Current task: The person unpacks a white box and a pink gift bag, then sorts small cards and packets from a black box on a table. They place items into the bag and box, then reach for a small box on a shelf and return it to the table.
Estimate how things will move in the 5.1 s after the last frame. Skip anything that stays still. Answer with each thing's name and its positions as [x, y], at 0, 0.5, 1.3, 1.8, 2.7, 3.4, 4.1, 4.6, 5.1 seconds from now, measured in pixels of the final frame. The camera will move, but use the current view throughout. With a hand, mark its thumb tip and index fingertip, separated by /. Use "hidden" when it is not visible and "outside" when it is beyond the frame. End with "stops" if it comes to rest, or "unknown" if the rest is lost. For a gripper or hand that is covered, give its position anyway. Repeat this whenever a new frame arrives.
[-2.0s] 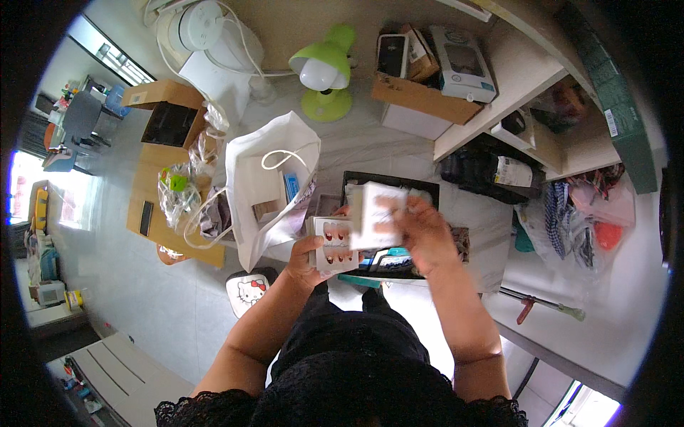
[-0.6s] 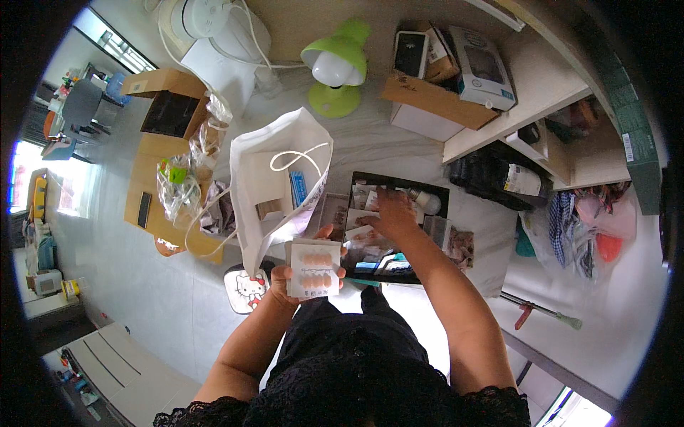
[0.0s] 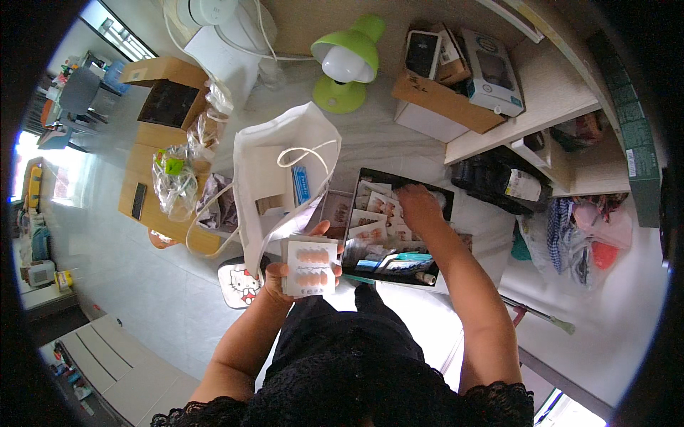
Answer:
stack of press-on nail cards: [310, 266] [317, 265] [316, 268] [315, 272] [328, 274] [329, 270] [333, 270] [325, 270] [325, 264]
white light bulb: [437, 200] [437, 200] [436, 199] [436, 204] [345, 189] hidden hidden hidden hidden
white card of reddish patterned nails: hidden hidden hidden hidden hidden [407, 213] [404, 202] [411, 202] [437, 202]
white card of dark-tipped nails: [382, 206] [382, 206] [382, 206] [382, 206] [382, 206] [382, 206] [382, 206] [382, 206] [409, 200]
left hand: [288, 274]/[329, 224] [295, 271]/[336, 226] [295, 275]/[335, 228] [293, 279]/[334, 232] [306, 278]/[343, 232] [310, 274]/[346, 231] [308, 274]/[350, 231] [301, 273]/[345, 230] [301, 267]/[346, 228]
right hand: [406, 208]/[402, 195] [382, 202]/[386, 191] [411, 206]/[409, 194] [411, 211]/[410, 199] [388, 174]/[384, 156] [398, 170]/[402, 164] [405, 198]/[425, 199] [418, 200]/[426, 203] [451, 202]/[453, 201]

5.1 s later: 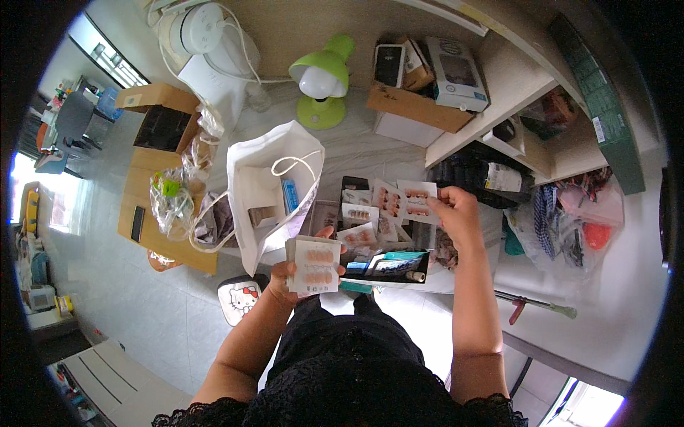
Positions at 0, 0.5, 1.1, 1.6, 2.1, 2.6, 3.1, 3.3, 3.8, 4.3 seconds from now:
stack of press-on nail cards: [314, 265] [330, 238] [346, 235] [344, 235] [349, 235] [355, 232] [357, 245] [356, 248] [355, 245] [334, 246]
white card of reddish patterned nails: [417, 201] [440, 194] [442, 189] [398, 208] [412, 199] [423, 192] [414, 191] [415, 191] [408, 200] [464, 181]
white card of dark-tipped nails: [388, 200] [399, 198] [399, 200] [384, 197] [386, 199] [396, 194] [387, 191] [384, 190] [380, 196] [371, 199]
white card of glittery nude nails: [357, 236] [384, 230] [391, 241] [393, 244] [402, 238] [408, 235] [402, 231] [399, 232] [392, 238] [378, 241]
left hand: [291, 268]/[332, 231] [310, 251]/[354, 199] [332, 241]/[367, 208] [325, 240]/[364, 211] [336, 238]/[370, 211] [339, 234]/[377, 209] [344, 249]/[378, 221] [342, 251]/[378, 224] [344, 247]/[375, 227] [319, 250]/[355, 230]
right hand: [429, 199]/[432, 198] [459, 191]/[458, 191] [458, 185]/[457, 185] [416, 198]/[414, 197] [428, 198]/[427, 196] [438, 196]/[436, 196] [433, 198]/[429, 195] [431, 199]/[427, 196] [424, 206]/[423, 202] [473, 188]/[468, 184]

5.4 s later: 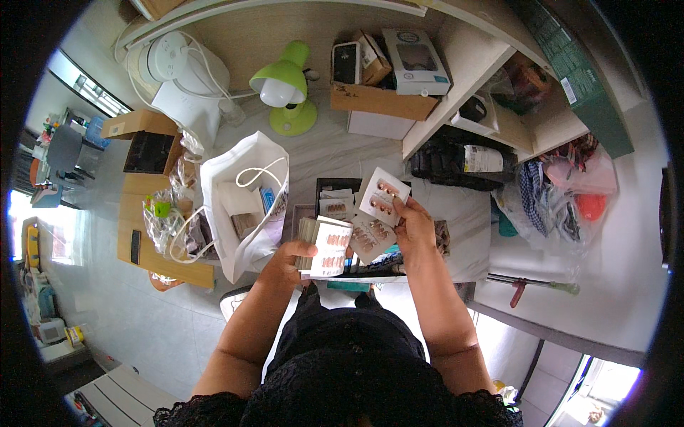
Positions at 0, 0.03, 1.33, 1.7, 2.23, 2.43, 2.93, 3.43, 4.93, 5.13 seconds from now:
stack of press-on nail cards: [325, 247] [326, 247] [323, 252] [319, 250] [325, 266] [323, 260] [322, 236] [320, 239] [371, 192] [369, 194]
white card of reddish patterned nails: [384, 196] [386, 195] [395, 204] [423, 209] [377, 224] [384, 217] [360, 234] [349, 242] hidden hidden
white card of glittery nude nails: [370, 237] [371, 237] [356, 209] [356, 209] hidden hidden hidden hidden hidden hidden
left hand: [313, 254]/[344, 233] [313, 253]/[344, 232] [314, 258]/[342, 236] [305, 256]/[337, 233] [310, 277]/[346, 247] [303, 269]/[348, 238] [320, 238]/[345, 220] [319, 242]/[346, 228] [365, 214]/[359, 163] [362, 217]/[360, 170]
right hand: [396, 198]/[394, 191] [398, 197]/[395, 191] [406, 210]/[405, 200] [438, 210]/[432, 197] [389, 217]/[382, 211] [395, 213]/[388, 205] [374, 224]/[364, 213] [358, 236]/[353, 223] [374, 211]/[384, 173] [372, 213]/[381, 176]

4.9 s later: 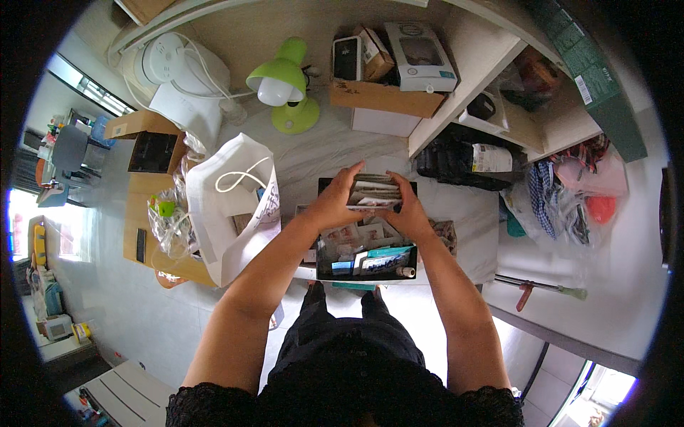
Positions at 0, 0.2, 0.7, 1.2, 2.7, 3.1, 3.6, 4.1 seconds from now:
left hand: [368, 216]/[361, 163] [365, 218]/[362, 170] [362, 222]/[343, 178] [376, 218]/[352, 178] [366, 222]/[349, 185] [364, 215]/[345, 172] [308, 215]/[313, 199] [337, 222]/[338, 210]
right hand: [377, 212]/[388, 172] [376, 214]/[385, 176] [380, 221]/[386, 176] [389, 194]/[386, 180] [388, 189]/[388, 177] [372, 223]/[370, 175] [361, 222]/[355, 181] [370, 212]/[372, 179]

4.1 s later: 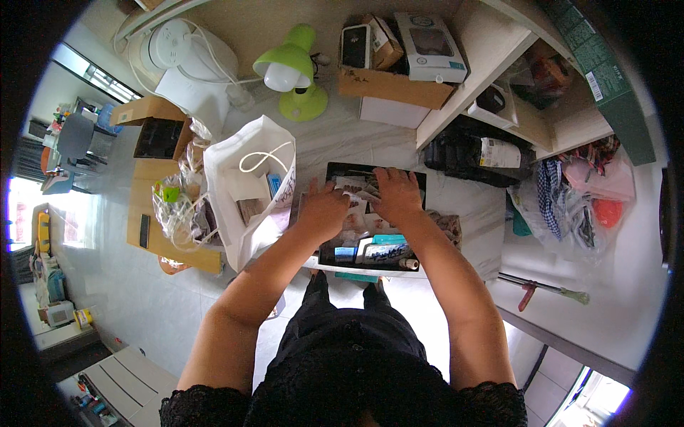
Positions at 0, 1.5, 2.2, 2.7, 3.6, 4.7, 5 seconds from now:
stack of press-on nail cards: [379, 190] [389, 184] [357, 177] [369, 183] [360, 179] stops
left hand: [342, 211]/[344, 199] [342, 212]/[344, 202] [346, 210]/[352, 203] [347, 203]/[351, 176] [351, 208]/[349, 170] [351, 208]/[356, 167] [347, 213]/[349, 174]
right hand: [376, 202]/[379, 169] [392, 201]/[398, 169] [357, 195]/[354, 160] [393, 200]/[402, 170] [368, 199]/[382, 164] [368, 203]/[379, 181] [368, 200]/[370, 191]

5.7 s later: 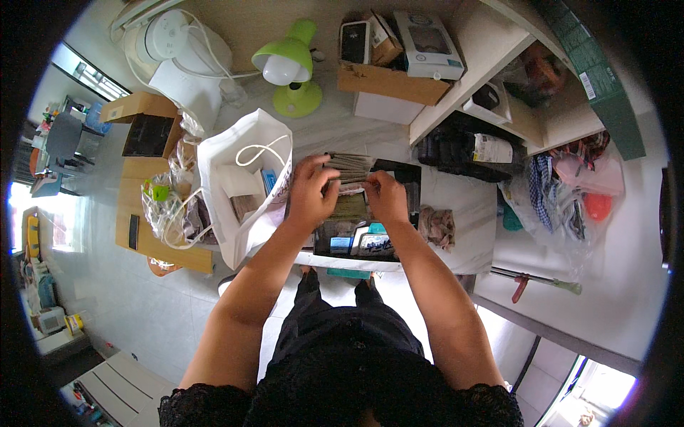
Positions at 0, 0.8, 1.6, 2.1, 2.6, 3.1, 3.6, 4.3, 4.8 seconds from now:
left hand: [338, 186]/[335, 176] [337, 193]/[336, 189] [336, 196]/[338, 189] [335, 195]/[336, 188] [336, 198]/[336, 191] [346, 212]/[341, 192] [341, 205]/[339, 199] [342, 203]/[344, 198] [341, 200]/[344, 195]
right hand: [366, 185]/[371, 183] [376, 234]/[380, 226] [350, 220]/[367, 213] [350, 232]/[367, 216] [347, 238]/[358, 228] [363, 215]/[366, 198] [389, 205]/[385, 197] [392, 200]/[389, 193] [413, 201]/[410, 194]

